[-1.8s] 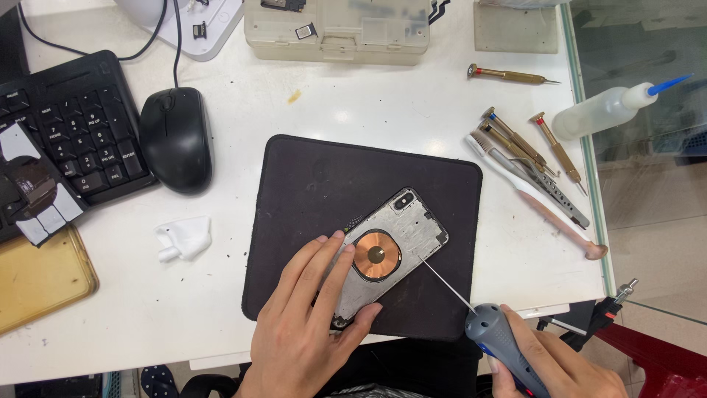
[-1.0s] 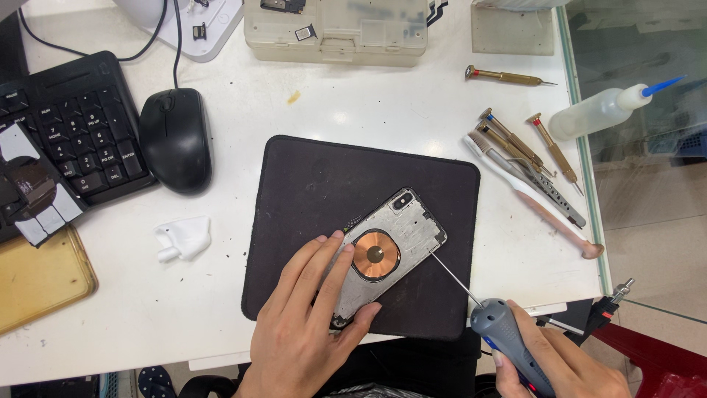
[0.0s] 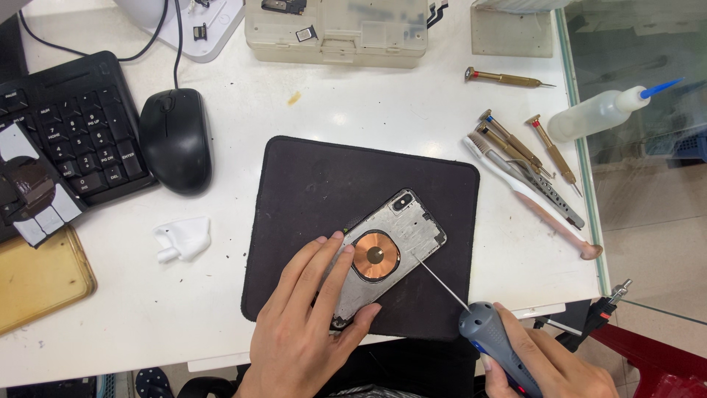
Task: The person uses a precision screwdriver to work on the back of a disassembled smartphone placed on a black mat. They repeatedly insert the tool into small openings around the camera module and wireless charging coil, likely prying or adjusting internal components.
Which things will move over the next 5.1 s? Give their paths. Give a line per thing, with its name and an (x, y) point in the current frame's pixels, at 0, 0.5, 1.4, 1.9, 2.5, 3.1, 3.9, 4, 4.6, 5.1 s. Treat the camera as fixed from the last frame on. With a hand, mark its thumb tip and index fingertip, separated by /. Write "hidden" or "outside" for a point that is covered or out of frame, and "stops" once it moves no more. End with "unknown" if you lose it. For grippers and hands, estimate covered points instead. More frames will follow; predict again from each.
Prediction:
gray electric rotary tool with thin metal rod: (493, 338) (493, 336) (493, 334) (496, 331) (497, 329) (470, 374) (423, 378) (416, 368) (438, 344) (518, 341)
left hand: (376, 309)/(347, 251) (376, 309)/(347, 251) (377, 307)/(348, 251) (378, 307)/(347, 251) (378, 309)/(347, 251) (388, 356)/(369, 293) outside outside (163, 304)/(171, 301) (310, 317)/(291, 284)
right hand: (496, 361)/(506, 309) (497, 361)/(505, 306) (496, 357)/(505, 304) (499, 351)/(509, 303) (499, 352)/(509, 304) (477, 388)/(463, 345) (413, 396)/(441, 352) (411, 390)/(436, 346) (433, 368)/(447, 318) (513, 350)/(541, 313)

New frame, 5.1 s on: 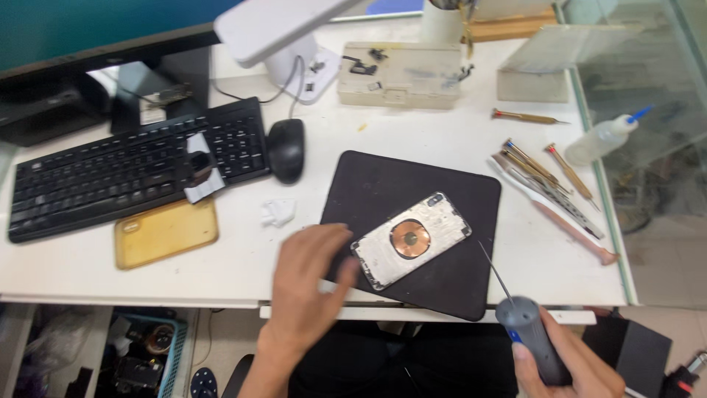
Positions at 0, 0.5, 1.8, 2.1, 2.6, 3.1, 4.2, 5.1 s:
gray electric rotary tool with thin metal rod: (526, 329) (518, 302) (519, 317) (515, 312) (519, 315) (517, 319) stops
left hand: (351, 261)/(341, 231) (416, 264)/(404, 215) (420, 271)/(398, 221) stops
right hand: (522, 338)/(546, 305) (523, 322)/(527, 278) (530, 342)/(532, 298) (524, 338)/(529, 293) (527, 340)/(530, 294) (523, 343)/(530, 299) stops

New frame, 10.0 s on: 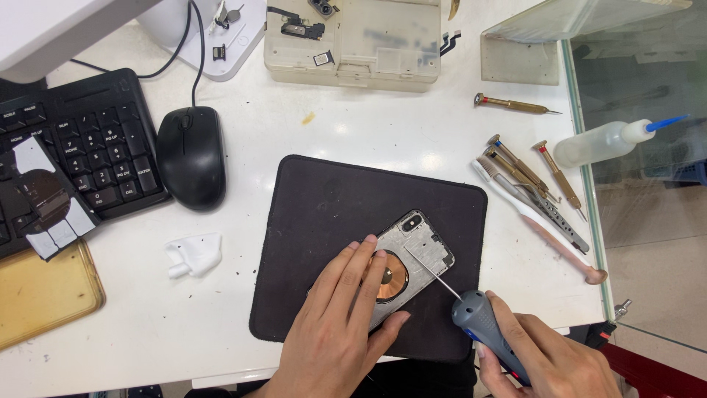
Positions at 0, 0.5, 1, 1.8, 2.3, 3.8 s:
gray electric rotary tool with thin metal rod: (484, 325) (483, 324) (483, 323) (493, 317) (499, 326) (492, 338)
right hand: (490, 350)/(498, 300) (491, 352)/(496, 298) (490, 347)/(497, 297) (498, 342)/(508, 294) (504, 348)/(516, 299) (499, 364)/(508, 316)

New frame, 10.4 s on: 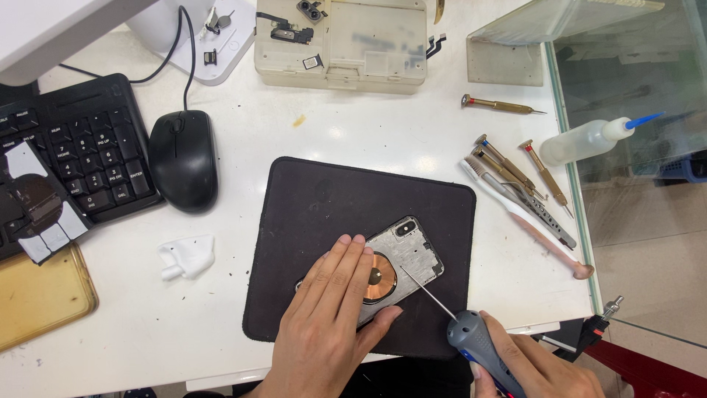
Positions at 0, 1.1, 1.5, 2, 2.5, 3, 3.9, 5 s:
gray electric rotary tool with thin metal rod: (478, 345) (437, 368) outside (414, 393) (439, 350) (488, 363) (491, 327) (486, 334)
disassembled smartphone with copper coil: (373, 276) (377, 261) (377, 261) (377, 261) (377, 261) (377, 261) (376, 283) (376, 281)
left hand: (398, 314)/(364, 254) (391, 353)/(404, 345) outside outside (153, 354)/(166, 331) (198, 306)/(178, 300) (407, 324)/(378, 249) (407, 324)/(376, 253)
right hand: (486, 365)/(488, 317) (444, 389)/(442, 340) outside/(421, 368) outside/(406, 369) (453, 376)/(428, 335) (494, 380)/(499, 338) (499, 353)/(503, 306) (496, 358)/(499, 312)

